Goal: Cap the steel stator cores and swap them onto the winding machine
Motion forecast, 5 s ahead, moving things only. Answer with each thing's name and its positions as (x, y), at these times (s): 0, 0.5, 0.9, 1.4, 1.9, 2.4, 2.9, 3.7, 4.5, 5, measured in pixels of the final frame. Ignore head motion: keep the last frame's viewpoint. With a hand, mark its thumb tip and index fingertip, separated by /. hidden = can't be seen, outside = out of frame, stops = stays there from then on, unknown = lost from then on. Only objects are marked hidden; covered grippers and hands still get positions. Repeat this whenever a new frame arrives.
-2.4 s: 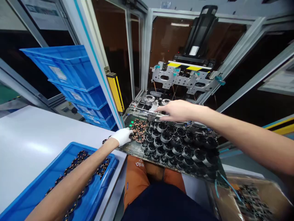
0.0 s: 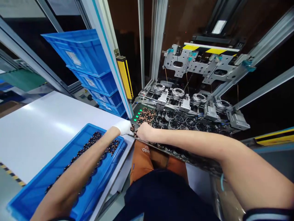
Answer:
steel stator core with black caps: hidden hidden (171, 121) (164, 92) (169, 79) (165, 93) (184, 95) (179, 100) (170, 78) (159, 82)
steel stator core with black caps: hidden hidden (191, 128) (190, 99) (195, 91) (191, 98) (207, 94) (202, 102) (185, 84) (179, 87)
left hand: (137, 131)/(135, 128) (160, 132)/(163, 124) (173, 124)/(171, 123) (170, 97)/(166, 90) (174, 87)/(169, 72) (169, 98)/(166, 89) (192, 106)/(185, 83) (184, 110)/(182, 91) (172, 83)/(171, 74) (159, 86)/(162, 81)

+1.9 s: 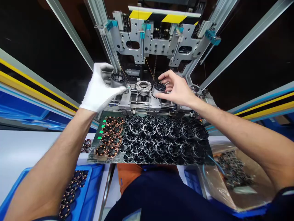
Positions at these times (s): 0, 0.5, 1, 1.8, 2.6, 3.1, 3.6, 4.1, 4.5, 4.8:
steel stator core with black caps: (118, 79) (123, 97) (120, 137) (121, 139) (120, 75) (114, 79) (117, 80) (117, 82) stops
steel stator core with black caps: (159, 88) (157, 97) (163, 126) (159, 139) (147, 78) (143, 81) (142, 85) stops
steel stator core with black caps: hidden hidden hidden hidden hidden hidden hidden hidden (137, 128) (137, 115)
steel stator core with black caps: hidden hidden hidden hidden hidden hidden hidden hidden (151, 130) (170, 107)
left hand: (129, 89)/(115, 66) (131, 103)/(125, 91) (139, 163)/(119, 105) (135, 154)/(122, 118) (125, 83)/(120, 68) (116, 86)/(119, 76) (114, 85)/(121, 76) (118, 98)/(120, 81) (138, 138)/(139, 117) (145, 124)/(142, 106)
right hand: (155, 96)/(157, 81) (153, 105)/(154, 93) (159, 152)/(167, 102) (156, 168)/(160, 125) (147, 84)/(145, 75) (144, 89)/(140, 79) (138, 92)/(138, 84) (139, 97)/(138, 84) (148, 140)/(143, 126) (164, 117)/(165, 99)

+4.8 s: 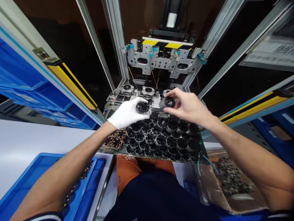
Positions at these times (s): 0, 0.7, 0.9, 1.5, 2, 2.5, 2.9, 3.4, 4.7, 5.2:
steel stator core with black caps: (143, 108) (155, 94) (156, 90) (155, 98) (179, 97) (187, 109) (186, 109) (187, 103) (170, 88) (172, 94)
steel stator core with black caps: (168, 103) (191, 102) (195, 99) (188, 103) (221, 99) (234, 111) (224, 111) (220, 107) (193, 90) (193, 91)
left hand: (149, 115)/(147, 102) (162, 102)/(157, 92) (162, 91)/(159, 84) (162, 103)/(158, 94) (185, 103)/(179, 88) (197, 112)/(192, 95) (196, 113)/(190, 98) (195, 109)/(190, 94) (170, 94)/(172, 86) (171, 105)/(172, 87)
right hand: (163, 110)/(164, 97) (185, 106)/(188, 99) (191, 103)/(190, 95) (181, 107)/(183, 99) (211, 114)/(214, 95) (219, 130)/(221, 103) (216, 121)/(217, 105) (219, 110)/(212, 104) (189, 97)/(188, 89) (189, 95)/(188, 89)

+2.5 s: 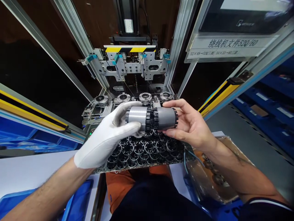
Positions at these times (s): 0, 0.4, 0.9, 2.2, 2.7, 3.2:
steel stator core with black caps: (139, 118) (143, 117) (149, 109) (145, 92) (149, 97) (146, 96)
steel stator core with black caps: (165, 118) (164, 118) (167, 113) (166, 90) (167, 90) (164, 95)
left hand: (142, 123)/(142, 103) (148, 121)/(145, 105) (153, 115)/(150, 99) (146, 98)/(147, 89) (149, 108)/(148, 90) (110, 102)/(109, 88)
right hand: (165, 138)/(165, 107) (166, 127)/(167, 109) (172, 112)/(169, 106) (166, 97)/(163, 89) (166, 95)/(164, 89) (167, 108)/(163, 93)

